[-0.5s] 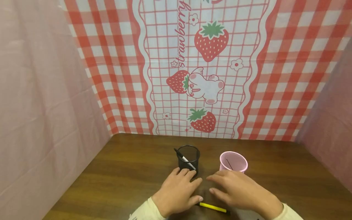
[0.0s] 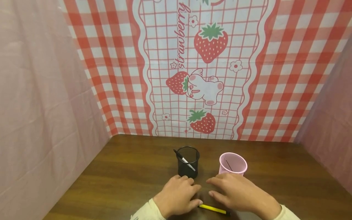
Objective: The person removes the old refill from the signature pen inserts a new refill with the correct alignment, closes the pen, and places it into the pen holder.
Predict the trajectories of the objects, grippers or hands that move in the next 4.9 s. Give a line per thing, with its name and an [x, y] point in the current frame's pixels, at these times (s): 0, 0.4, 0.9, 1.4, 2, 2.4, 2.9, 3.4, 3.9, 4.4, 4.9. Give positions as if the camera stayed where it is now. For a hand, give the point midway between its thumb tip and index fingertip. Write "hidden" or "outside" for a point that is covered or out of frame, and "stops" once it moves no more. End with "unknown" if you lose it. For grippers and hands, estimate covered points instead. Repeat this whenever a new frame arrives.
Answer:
yellow pen with black grip: [207, 207] [207, 207] [207, 207] [207, 207] [206, 206] [205, 203] [205, 200] [206, 194] [206, 189] [208, 186] [208, 184]
left hand: [203, 196] [199, 199] [197, 202] [197, 202] [196, 201] [194, 199] [196, 197] [198, 193] [198, 187] [201, 185] [202, 182]

